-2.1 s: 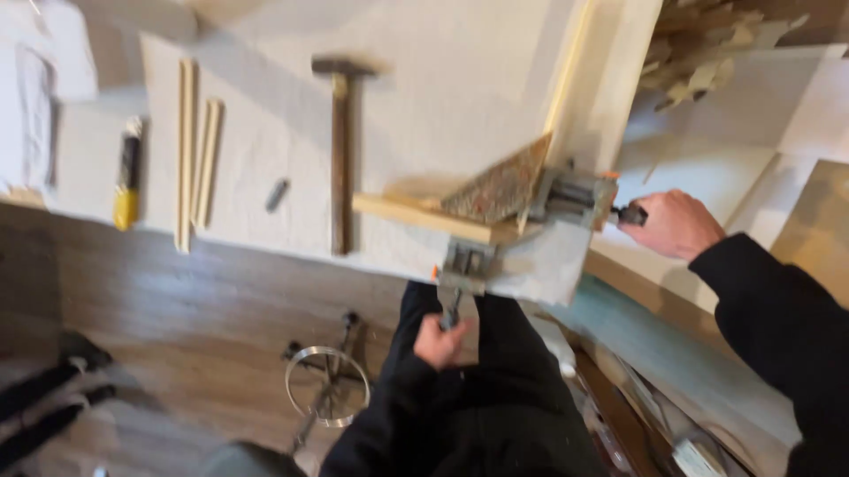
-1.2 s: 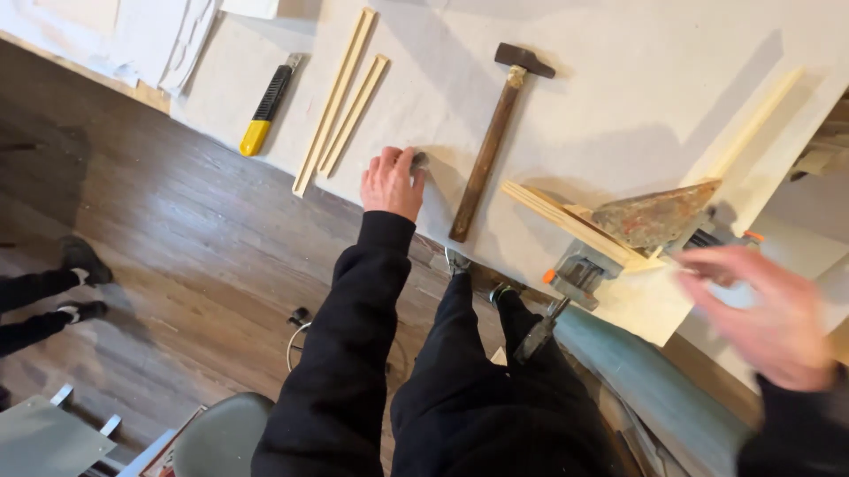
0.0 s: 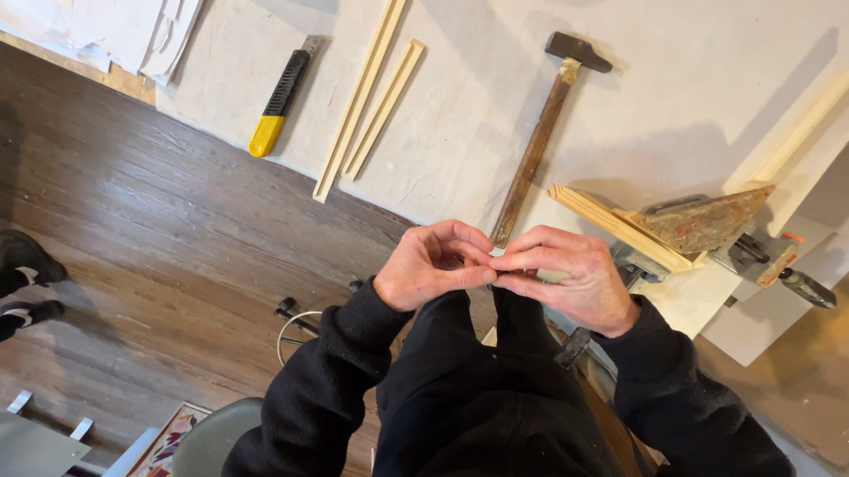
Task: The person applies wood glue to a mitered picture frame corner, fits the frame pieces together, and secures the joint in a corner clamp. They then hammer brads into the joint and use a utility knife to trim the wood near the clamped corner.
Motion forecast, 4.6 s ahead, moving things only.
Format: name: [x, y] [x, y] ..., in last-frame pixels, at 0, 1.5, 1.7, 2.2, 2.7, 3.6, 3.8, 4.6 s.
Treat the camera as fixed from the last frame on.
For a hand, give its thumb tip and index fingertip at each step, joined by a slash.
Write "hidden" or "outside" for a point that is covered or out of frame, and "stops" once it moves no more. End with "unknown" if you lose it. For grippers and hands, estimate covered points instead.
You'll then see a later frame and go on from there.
wooden-handled hammer: [540, 133] [540, 133] [540, 133] [540, 133] [540, 133] [540, 133] [533, 125] [847, 264]
gray strip of brads: [494, 269] [517, 290] [522, 297] [467, 210] [438, 177] [434, 169] stops
small metal brad: hidden hidden hidden [576, 247] [536, 245] [445, 258] [454, 266] hidden
left hand: [485, 277]/[488, 248] [508, 299]/[512, 266] [515, 304]/[519, 273] [473, 220]/[473, 208] [454, 197]/[456, 179] [457, 263]/[456, 256] [447, 272]/[445, 266] [687, 302]/[695, 296]
right hand: [503, 286]/[494, 261] [522, 305]/[526, 287] [526, 311]/[534, 293] [582, 258]/[578, 253] [544, 255]/[541, 246] [485, 227]/[517, 214] [478, 209]/[512, 209] [745, 328]/[761, 332]

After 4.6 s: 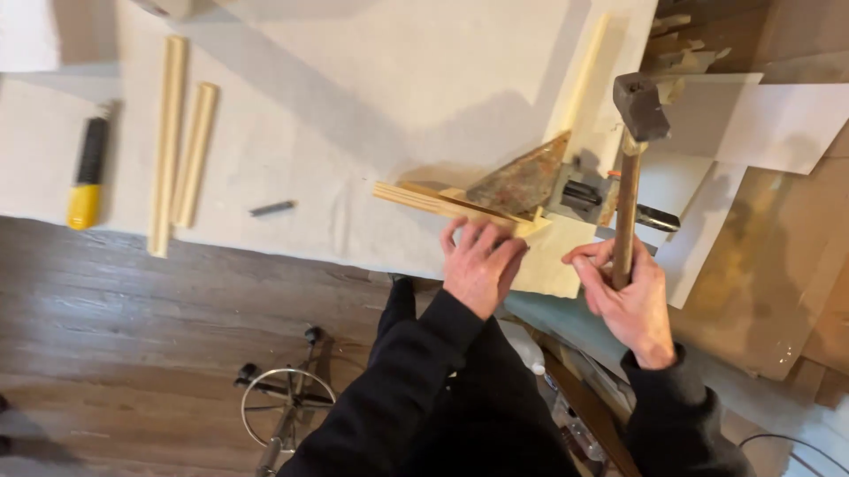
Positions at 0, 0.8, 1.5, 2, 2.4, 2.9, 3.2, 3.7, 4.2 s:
wooden-handled hammer: [630, 179] [568, 157] [575, 162] [566, 164] [558, 164] [553, 166] [557, 166] [614, 271] [590, 279]
small metal brad: hidden [529, 240] [540, 209] [537, 207] [537, 206] [537, 207] [537, 208] [537, 216] [535, 217]
left hand: [520, 254]/[520, 247] [521, 250]/[522, 241] [531, 227]/[535, 213] [532, 225]/[534, 213] [530, 226]/[534, 212] [532, 222]/[532, 212] [535, 224]/[534, 213] [534, 229]/[535, 221] [535, 235]/[534, 224]
right hand: [574, 262]/[588, 262] [539, 214]/[569, 210] [552, 211]/[578, 205] [547, 208]/[573, 204] [546, 209]/[571, 205] [545, 210]/[564, 202] [549, 214]/[568, 205] [618, 325]/[632, 286] [600, 334]/[604, 293]

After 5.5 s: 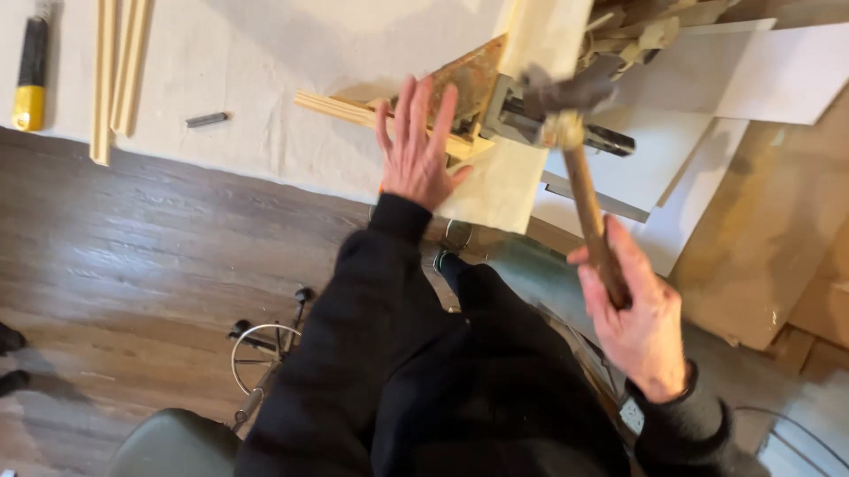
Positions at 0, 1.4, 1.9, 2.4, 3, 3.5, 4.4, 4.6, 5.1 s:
wooden-handled hammer: [581, 183] [541, 182] [512, 189] [565, 190] [547, 193] [545, 201] [333, 121] [256, 112] [249, 116]
black clamp screw handle: hidden hidden hidden hidden hidden hidden [388, 262] [397, 280] [407, 262]
left hand: [466, 157]/[453, 93] [457, 163]/[448, 72] [454, 164]/[450, 70] [452, 159]/[447, 69] [454, 160]/[449, 70] [454, 162]/[450, 72] [414, 263]/[373, 229] [424, 278]/[412, 252] [427, 257]/[412, 256]
right hand: [589, 270]/[617, 214] [545, 257]/[548, 237] [541, 255]/[545, 239] [548, 259]/[549, 236] [547, 261]/[550, 241] [548, 255]/[554, 232] [372, 208]/[379, 151] [273, 179]/[280, 135] [441, 201]/[437, 168]

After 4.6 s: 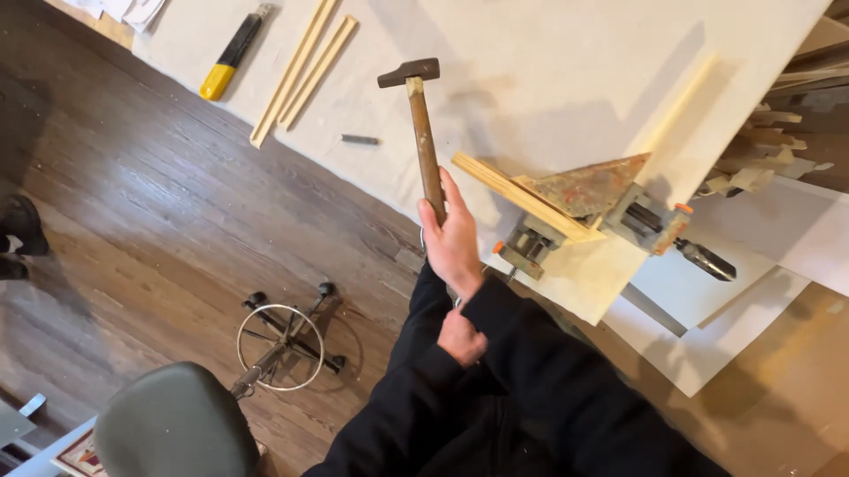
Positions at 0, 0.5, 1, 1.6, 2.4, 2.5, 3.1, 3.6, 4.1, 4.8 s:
paint-stained triangular plate: [590, 187] [590, 187] [590, 187] [590, 187] [590, 187] [590, 187] [590, 187] [590, 187] [590, 187] [606, 194]
black clamp screw handle: [707, 261] [707, 261] [699, 252] [718, 256] [730, 268] [740, 271] [731, 268] [750, 265] [764, 253] [764, 253]
black clamp screw handle: [463, 318] [483, 307] [478, 304] [489, 316] [479, 324] [476, 325] [481, 323] [473, 330] [483, 326] [499, 319]
left hand: [489, 325]/[484, 297] [505, 310]/[488, 303] [501, 299]/[483, 312] [504, 322]/[486, 334] [475, 328]/[484, 328] [465, 321]/[486, 335] [496, 336]/[477, 319] [462, 321]/[486, 342] [576, 253]/[549, 202] [590, 226]/[599, 160]
right hand: [421, 205]/[439, 169] [561, 277]/[565, 245] [674, 263]/[691, 268] [686, 259]/[714, 256] [732, 276]/[719, 276] [725, 284]/[725, 271] [732, 261]/[705, 297] [717, 282]/[745, 270] [704, 282]/[748, 251] [720, 280]/[776, 247]

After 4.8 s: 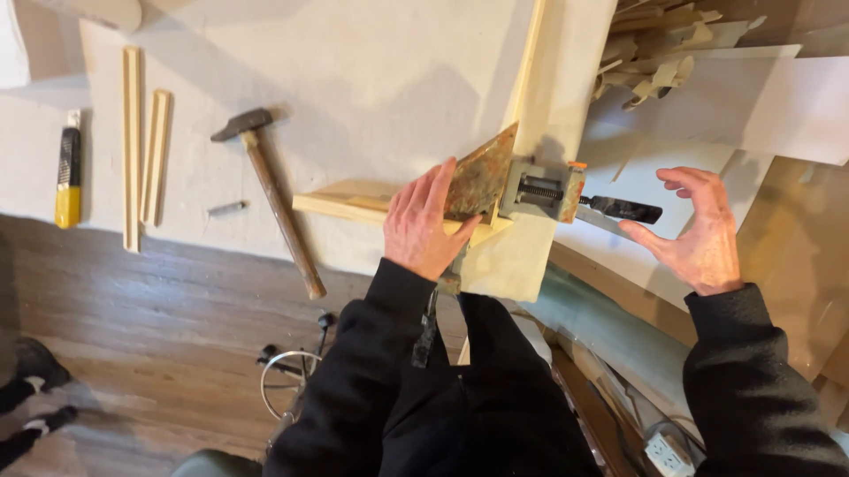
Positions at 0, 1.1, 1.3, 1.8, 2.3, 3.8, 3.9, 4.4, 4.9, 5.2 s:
paint-stained triangular plate: [480, 176] [402, 134] stops
L-shaped wooden frame corner: [483, 229] [492, 221] [494, 223] [493, 247] outside outside outside outside [298, 395] [173, 251]
left hand: [474, 218]/[446, 154] [446, 234]/[430, 189] [435, 227]/[434, 192] [386, 353]/[385, 305] outside outside outside outside outside [179, 376]/[151, 371]
right hand: [624, 222]/[663, 171] [516, 121]/[534, 111] [524, 109]/[533, 87] [556, 314]/[519, 278] outside outside outside outside [633, 393]/[663, 397] [534, 346]/[544, 350]

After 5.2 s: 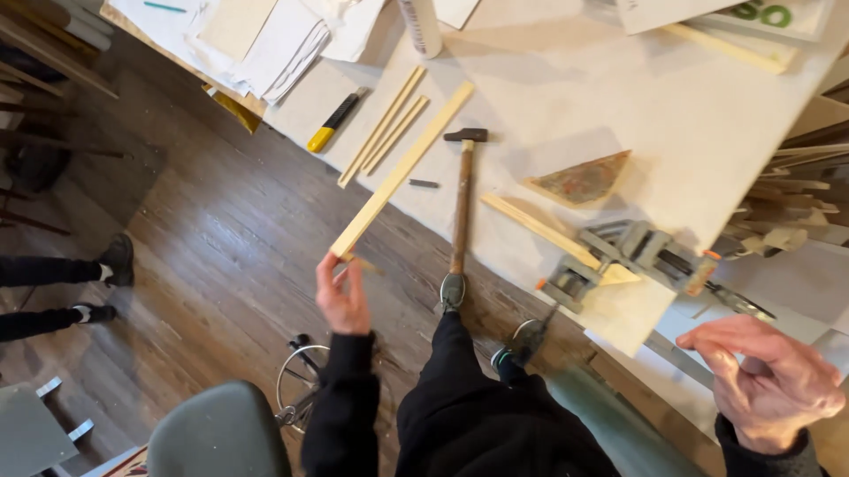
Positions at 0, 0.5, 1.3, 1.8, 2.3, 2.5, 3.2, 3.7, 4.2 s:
yellow and black utility knife: [336, 121] [336, 121] [336, 121] [338, 90] [435, 206] [547, 336] [641, 333] [642, 337] [630, 350]
L-shaped wooden frame corner: [398, 175] [423, 143] [420, 132] stops
left hand: [354, 262]/[339, 248] [382, 212]/[371, 202] [390, 217]/[387, 205] [345, 121]/[328, 94] [426, 202]/[438, 196] [535, 328]/[548, 320] [596, 285]/[622, 263] [593, 286]/[618, 265] [591, 286]/[616, 265]
right hand: [708, 327]/[715, 333] [559, 300]/[551, 312] [502, 327]/[510, 343] [551, 344]/[556, 346] [522, 302]/[531, 277] [564, 324]/[576, 291] [639, 315]/[651, 297] [637, 323]/[647, 297] [636, 327]/[644, 307]

